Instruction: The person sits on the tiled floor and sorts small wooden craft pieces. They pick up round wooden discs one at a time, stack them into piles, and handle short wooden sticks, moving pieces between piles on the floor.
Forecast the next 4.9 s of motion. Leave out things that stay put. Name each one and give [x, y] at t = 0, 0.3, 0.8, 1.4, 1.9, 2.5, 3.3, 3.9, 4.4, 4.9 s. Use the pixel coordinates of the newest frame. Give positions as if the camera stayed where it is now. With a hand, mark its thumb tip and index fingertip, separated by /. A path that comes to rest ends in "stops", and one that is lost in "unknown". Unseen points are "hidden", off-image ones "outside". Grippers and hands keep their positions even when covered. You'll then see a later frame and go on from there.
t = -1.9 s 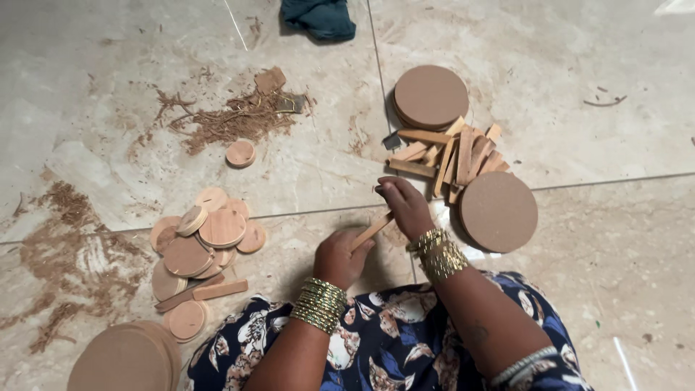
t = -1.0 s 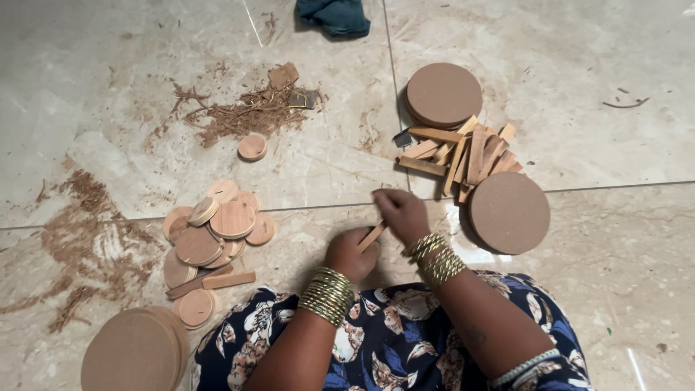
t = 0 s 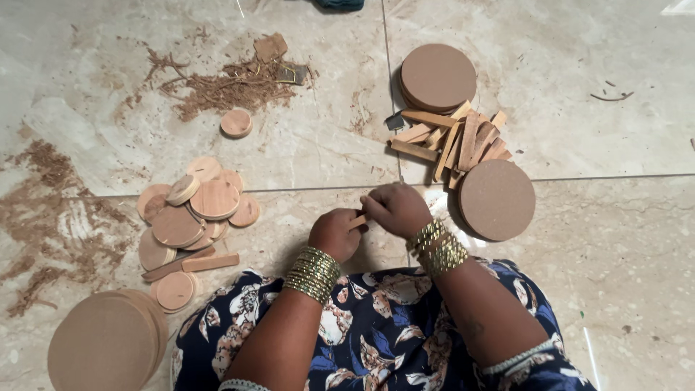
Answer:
large light wooden disc: [359, 222] [374, 238] [357, 218] [370, 241] [362, 225] [368, 229] [375, 223] [374, 236] [362, 223] [366, 230]
left hand: [363, 227]/[364, 220] [363, 244]/[373, 229] [359, 225]/[360, 214] [354, 248]/[367, 230] [361, 234]/[361, 224] [365, 238]/[367, 228] [367, 236]/[368, 222] [357, 243]/[369, 227] [362, 235]/[361, 220] [348, 243]/[360, 225]
right hand: [363, 200]/[369, 210] [369, 197]/[378, 215] [362, 199]/[371, 211] [366, 203]/[383, 219] [365, 198]/[380, 217] [370, 191]/[378, 206] [390, 176]/[391, 198] [377, 187]/[392, 211] [367, 193]/[378, 215] [375, 177]/[387, 203]

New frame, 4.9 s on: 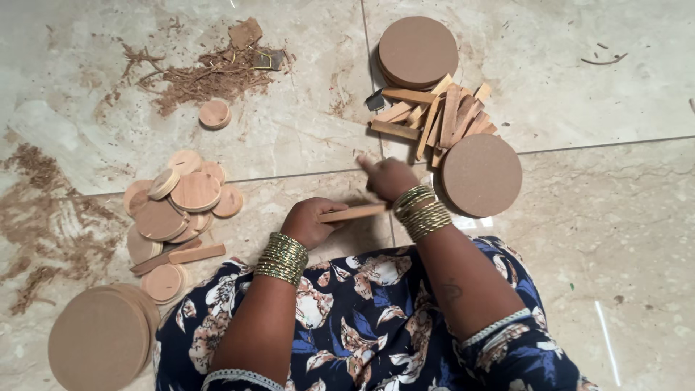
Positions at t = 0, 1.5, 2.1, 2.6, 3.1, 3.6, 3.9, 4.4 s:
large light wooden disc: [352, 214] [352, 183] [357, 186] [367, 191] [377, 196] [368, 192] [371, 186] [371, 186]
small piece of sandpaper: hidden [377, 162] [373, 159] [381, 157] [390, 156] hidden hidden hidden
left hand: [334, 228]/[345, 209] [351, 195]/[340, 191] [358, 196]/[349, 192] [354, 205]/[352, 196] [366, 211]/[371, 193] [365, 206]/[367, 205] [361, 203]/[366, 184] [367, 201]/[367, 181]
right hand: [357, 160]/[373, 186] [385, 144]/[371, 167] [388, 142]/[372, 161] [324, 175]/[333, 180] [384, 142]/[382, 152] [365, 154]/[370, 156] [383, 145]/[386, 153] [377, 144]/[382, 151]

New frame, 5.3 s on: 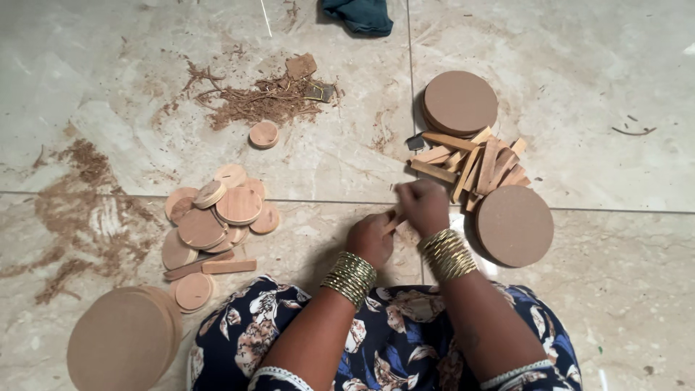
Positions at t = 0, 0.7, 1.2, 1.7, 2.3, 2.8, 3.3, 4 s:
large light wooden disc: [392, 224] [394, 226] [395, 227] [387, 237] [412, 235] [405, 233] [398, 232] [394, 216]
left hand: [388, 230]/[392, 213] [383, 240]/[381, 235] [389, 240]/[386, 226] [388, 242]/[381, 238] [405, 248]/[405, 238] [399, 239]/[394, 220] [396, 243]/[395, 229] [387, 230]/[384, 218]
right hand: [400, 191]/[403, 198] [362, 213]/[367, 215] [412, 193]/[403, 200] [378, 204]/[382, 209] [415, 195]/[412, 205] [365, 210]/[374, 214] [409, 190]/[404, 198] [421, 187]/[407, 192]

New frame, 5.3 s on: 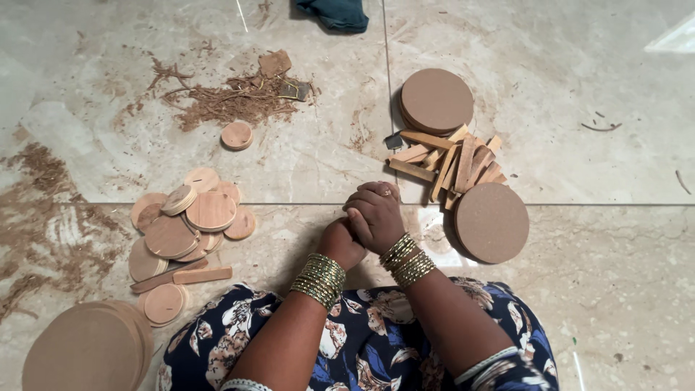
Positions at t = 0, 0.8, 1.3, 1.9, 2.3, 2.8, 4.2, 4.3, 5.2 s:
large light wooden disc: hidden hidden hidden hidden [368, 218] hidden [342, 219] [341, 222] [335, 213]
small piece of sandpaper: hidden hidden hidden hidden hidden hidden hidden [321, 241] [370, 217]
left hand: [368, 234]/[365, 230] [361, 226]/[356, 226] [362, 228]/[358, 227] [365, 236]/[366, 229] [369, 232]/[366, 217] [367, 235]/[366, 229] [325, 200]/[320, 186] [317, 201]/[308, 187] [325, 217]/[295, 210]
right hand: [355, 207]/[354, 209] [357, 205]/[357, 207] [348, 211]/[349, 210] [371, 198]/[367, 208] [391, 176]/[374, 188] [366, 201]/[359, 210] [337, 236]/[341, 212] [328, 256]/[327, 224] [355, 238]/[352, 201]

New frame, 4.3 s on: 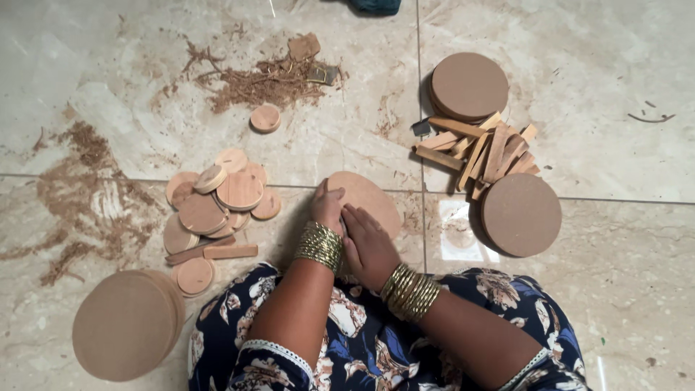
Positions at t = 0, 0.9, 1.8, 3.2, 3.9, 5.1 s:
large light wooden disc: [364, 209] [358, 199] [375, 214] hidden [388, 217] [390, 208]
small piece of sandpaper: [344, 226] [394, 204] hidden hidden hidden hidden
left hand: [341, 187]/[333, 172] [348, 203]/[319, 195] [378, 213]/[375, 205] [388, 230]/[387, 226] [389, 227]/[391, 213] [389, 217]/[385, 204]
right hand: [350, 241]/[351, 210] [378, 224]/[376, 187] [381, 203]/[387, 182] [382, 205]/[389, 212] [408, 177]/[409, 192] [421, 170]/[412, 184]

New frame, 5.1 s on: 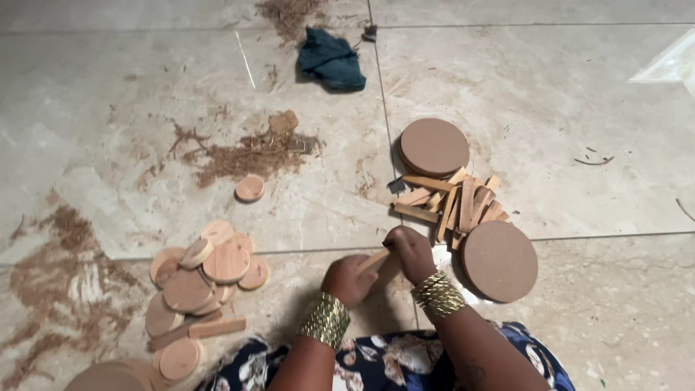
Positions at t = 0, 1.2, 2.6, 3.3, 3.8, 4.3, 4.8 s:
right hand: [400, 226]/[394, 239] [399, 226]/[393, 237] [360, 260]/[365, 256] [374, 233]/[379, 248] [370, 235]/[378, 242] [390, 222]/[388, 237] [400, 218]/[401, 230]

